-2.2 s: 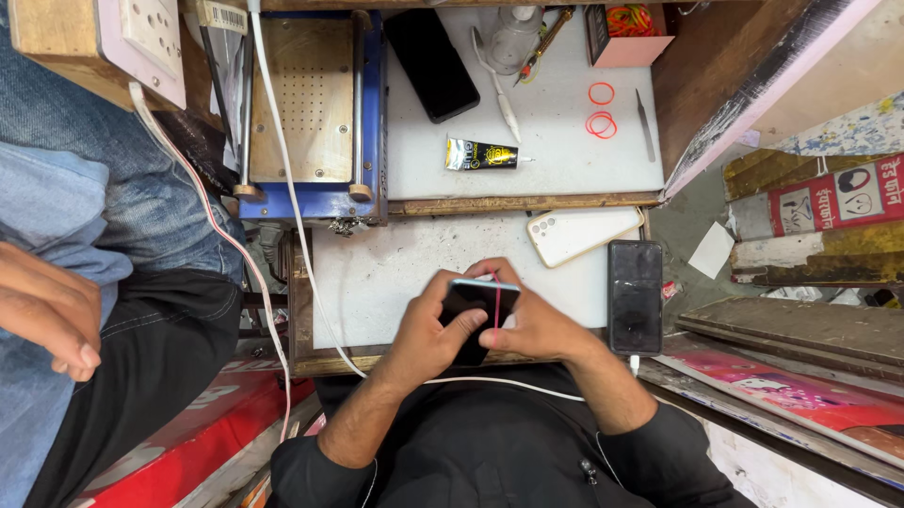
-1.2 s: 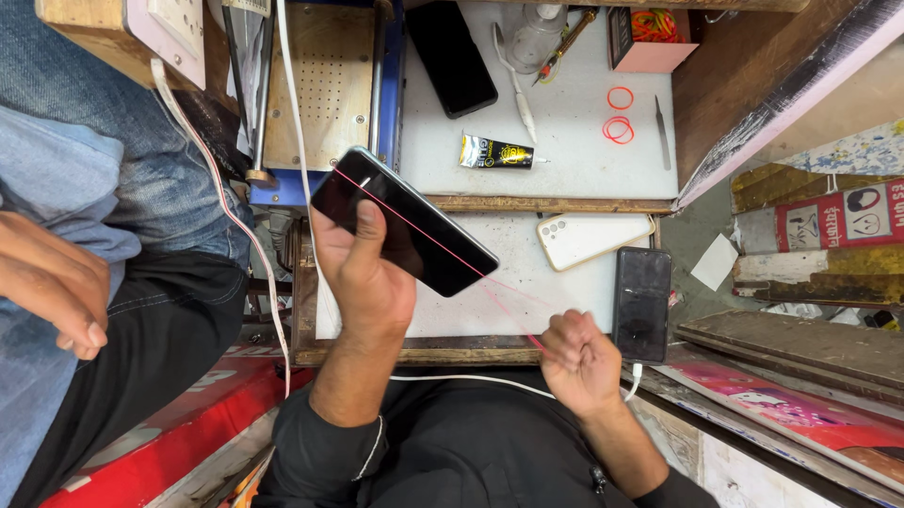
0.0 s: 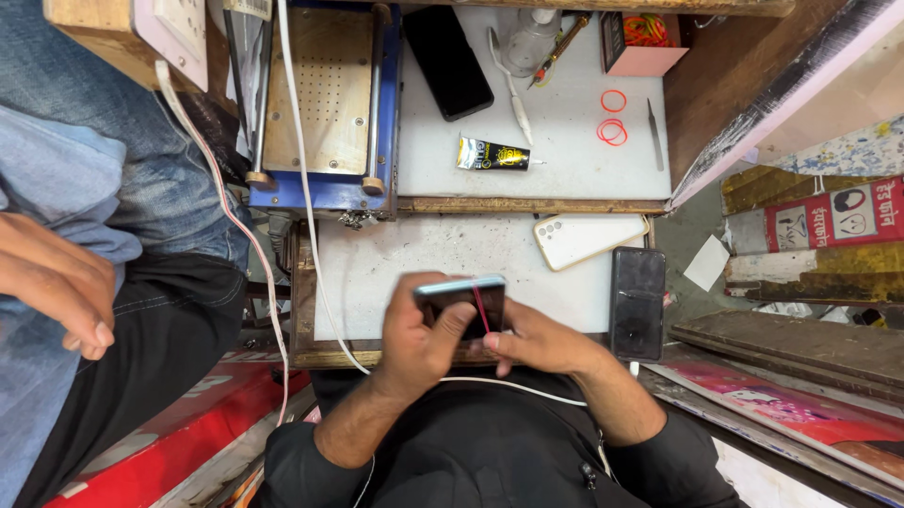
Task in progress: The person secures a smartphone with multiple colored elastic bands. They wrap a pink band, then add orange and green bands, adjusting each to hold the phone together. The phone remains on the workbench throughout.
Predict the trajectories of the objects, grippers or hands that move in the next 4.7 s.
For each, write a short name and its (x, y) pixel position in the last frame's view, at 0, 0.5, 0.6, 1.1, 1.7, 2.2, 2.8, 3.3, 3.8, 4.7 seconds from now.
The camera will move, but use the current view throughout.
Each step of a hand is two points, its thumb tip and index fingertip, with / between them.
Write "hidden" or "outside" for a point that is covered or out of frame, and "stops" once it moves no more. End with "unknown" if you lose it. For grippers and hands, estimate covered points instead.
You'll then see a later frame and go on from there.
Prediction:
black smartphone with light blue edges: (463, 310) (367, 230) (407, 241) (504, 286) (501, 314) (494, 335) (494, 269) (453, 297) (443, 301) (438, 292)
pink rubber band: (482, 310) (386, 237) (421, 247) (523, 282) (516, 322) (510, 339) (487, 283) (454, 315) (438, 307) hidden
black and yellow glue tube: (494, 155) (494, 155) (494, 155) (494, 155) (494, 155) (494, 155) (494, 155) (494, 155) (494, 155) (491, 194)
left hand: (470, 310)/(451, 283) (331, 220)/(310, 192) (375, 238)/(345, 204) (498, 297)/(498, 275) (515, 297)/(510, 278) (514, 308)/(509, 293) (448, 315)/(436, 292) (414, 288)/(417, 278) (446, 277)/(426, 244) (494, 212)/(488, 178)
right hand: (482, 339)/(463, 305) (578, 294)/(566, 310) (605, 288)/(557, 275) (535, 266)/(505, 272) (552, 243)/(538, 262) (561, 250)/(541, 277) (551, 270)/(538, 269) (531, 292)/(511, 313) (528, 230)/(546, 221) (512, 235)/(530, 218)

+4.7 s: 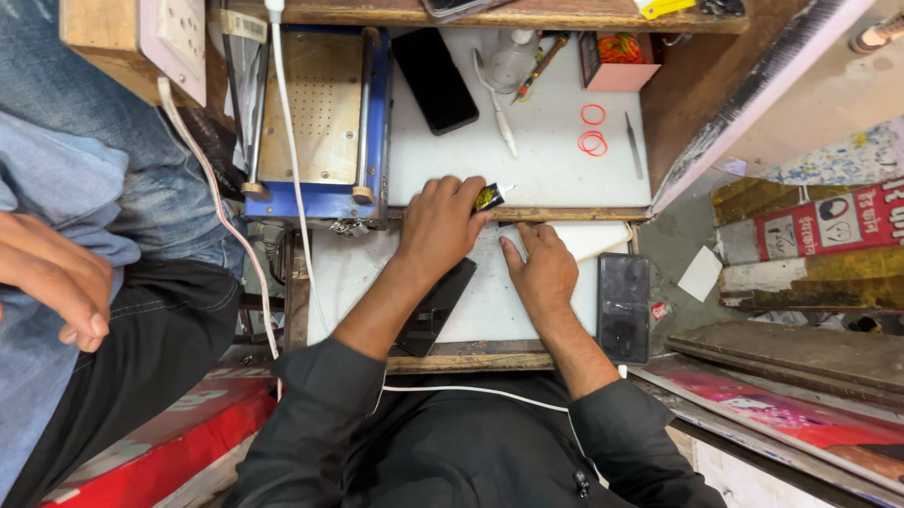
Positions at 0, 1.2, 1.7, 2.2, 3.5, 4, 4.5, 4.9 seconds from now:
black and yellow glue tube: (480, 200) (420, 280) (428, 292) (456, 316) (459, 324) stops
small black glue cap: hidden (477, 234) (491, 263) (507, 287) (512, 298) stops
left hand: (485, 219)/(479, 187) (435, 296)/(424, 272) (443, 304)/(427, 269) (471, 336)/(470, 294) (473, 344)/(472, 300) stops
right hand: (503, 242)/(520, 225) (485, 245)/(492, 226) (486, 272)/(491, 260) (528, 282)/(513, 278) (523, 295)/(507, 291) stops

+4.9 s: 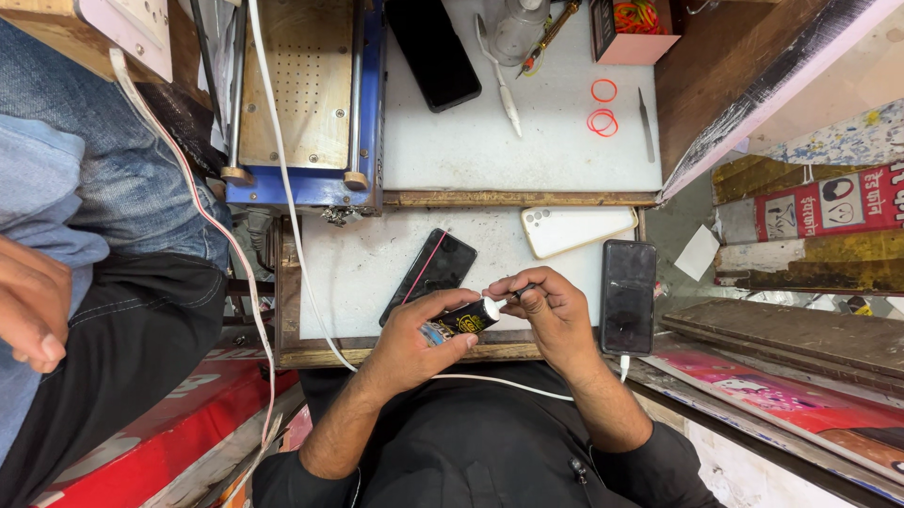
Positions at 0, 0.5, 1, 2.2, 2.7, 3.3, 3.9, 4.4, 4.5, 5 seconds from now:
black smartphone with light blue edges: (429, 279) (429, 279) (429, 279) (429, 279) (429, 279) (435, 292) (433, 311) (455, 349) (430, 337) (397, 254)
pink rubber band: (424, 268) (424, 268) (424, 268) (424, 268) (424, 268) (421, 278) (409, 317) (437, 359) (403, 356) (350, 304)
pink rubber band: (599, 121) (599, 121) (599, 121) (599, 121) (599, 121) (590, 121) (509, 258) (499, 321) (508, 299) (425, 257)
black and yellow glue tube: (460, 320) (460, 321) (455, 326) (462, 318) (512, 136) (505, 121) stops
small black glue cap: (517, 295) (515, 297) (507, 306) (508, 313) (556, 163) (532, 167) stops
left hand: (471, 341)/(474, 296) (472, 342)/(475, 297) (456, 347)/(473, 309) (465, 339)/(479, 297) (414, 287)/(398, 247) (432, 303)/(410, 248) (438, 303)/(443, 276) (454, 329)/(465, 299) (431, 323)/(441, 292) (391, 228)/(392, 200)
right hand: (528, 293)/(510, 286) (524, 295)/(509, 289) (508, 305)/(503, 300) (505, 314)/(501, 318) (563, 165)/(543, 181) (592, 137)/(594, 129) (519, 255)/(511, 254) (508, 313)/(510, 325) (593, 262)/(590, 280) (478, 410)/(460, 357)

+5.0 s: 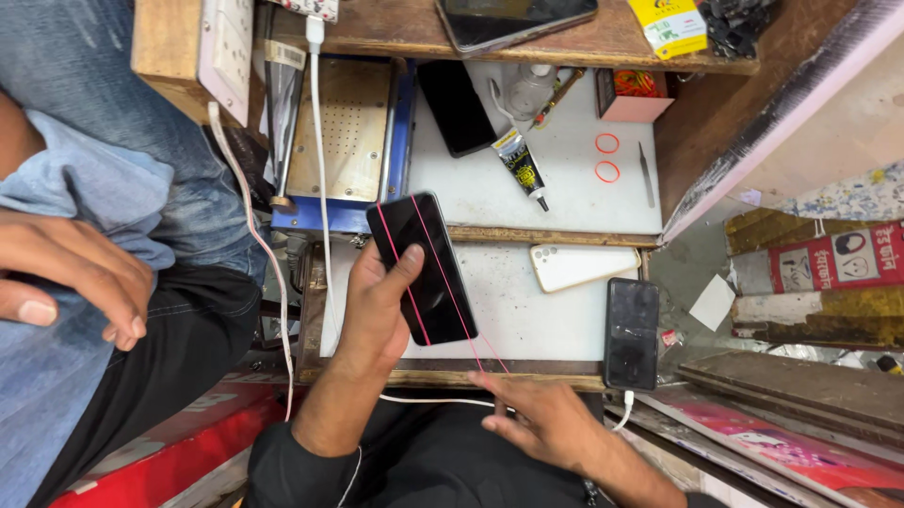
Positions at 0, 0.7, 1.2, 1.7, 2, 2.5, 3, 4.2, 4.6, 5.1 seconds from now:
black smartphone with light blue edges: (422, 270) (502, 350) (505, 351) (491, 372) (494, 379) (479, 378) (496, 305) (489, 314) (492, 316) (485, 324)
pink rubber band: (403, 274) (475, 351) (477, 352) (478, 353) (482, 359) (476, 353) (495, 290) (490, 303) stops
pink rubber band: (445, 278) (511, 352) (508, 336) (501, 371) (499, 383) (482, 386) (489, 315) (496, 329) (495, 332) (482, 338)
left hand: (417, 252)/(418, 228) (496, 355)/(493, 339) (481, 363)/(487, 345) (493, 370)/(492, 334) (500, 373)/(500, 352) (495, 370)/(488, 338) (449, 346)/(435, 315) (436, 329)/(440, 311) (437, 329)/(441, 310) (424, 322)/(436, 303)
right hand: (488, 428)/(472, 376) (569, 317)/(497, 312) (541, 331)/(519, 333) (548, 318)/(532, 334) (563, 327)/(534, 336) (529, 323)/(523, 331) (548, 311)/(533, 298) (556, 336)/(528, 306) (563, 317)/(539, 288) (557, 325)/(545, 309)

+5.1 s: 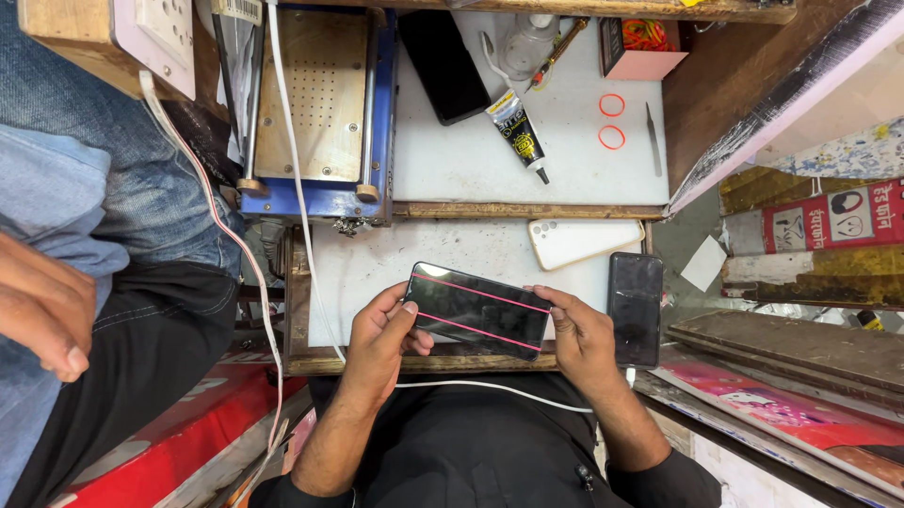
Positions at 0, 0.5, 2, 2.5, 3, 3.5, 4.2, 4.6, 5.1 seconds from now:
black smartphone with light blue edges: (477, 310) (490, 319) (469, 371) (430, 320) (504, 333) (480, 311) (520, 324) (490, 303) (473, 327)
pink rubber band: (480, 292) (483, 307) (463, 345) (412, 311) (444, 305) (477, 299) (517, 314) (485, 295) (456, 306)
pink rubber band: (476, 330) (497, 338) (477, 387) (447, 329) (471, 320) (497, 311) (497, 308) (498, 306) (488, 337)
orange rubber band: (612, 137) (612, 137) (517, 324) (482, 294) (543, 296) (491, 320) (535, 315) (488, 307) (480, 295)
left hand: (412, 307)/(425, 286) (460, 342)/(459, 328) (476, 366)/(491, 338) (435, 307)/(438, 284) (476, 346)/(480, 334) (469, 318)/(465, 287) (490, 332)/(496, 315) (477, 315)/(477, 290) (471, 310)/(474, 283)
right hand: (553, 306)/(540, 289) (541, 284)/(532, 252) (556, 292)/(526, 316) (592, 325)/(582, 329) (681, 267)/(597, 243) (513, 391)/(521, 366) (669, 265)/(573, 251) (496, 350)/(502, 332) (523, 309)/(520, 280)

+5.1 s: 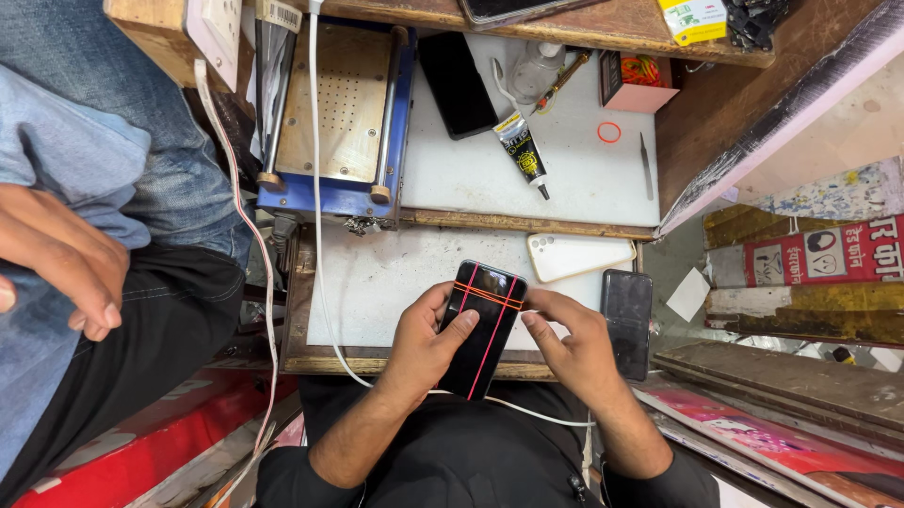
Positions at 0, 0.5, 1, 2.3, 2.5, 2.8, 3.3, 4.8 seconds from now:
black smartphone with light blue edges: (477, 329) (484, 350) (482, 352) (487, 402) (490, 401) (488, 404) (478, 375) (446, 337)
pink rubber band: (462, 308) (464, 338) (462, 339) (500, 378) (504, 378) (504, 380) (481, 343) (429, 333)
pink rubber band: (492, 339) (498, 357) (494, 359) (487, 421) (489, 421) (488, 424) (485, 389) (463, 335)
orange rubber band: (489, 295) (496, 307) (491, 311) (524, 386) (523, 386) (527, 390) (506, 344) (441, 288)
left hand: (476, 312)/(480, 288) (480, 324)/(490, 305) (477, 326)/(487, 307) (502, 396)/(496, 376) (503, 397)/(499, 374) (505, 398)/(501, 379) (485, 361)/(484, 346) (451, 358)/(451, 328)
right hand: (526, 314)/(525, 286) (525, 313)/(526, 279) (523, 324)/(524, 284) (511, 320)/(507, 357) (516, 321)/(507, 357) (517, 322)/(513, 357) (533, 309)/(506, 316) (598, 223)/(599, 211)

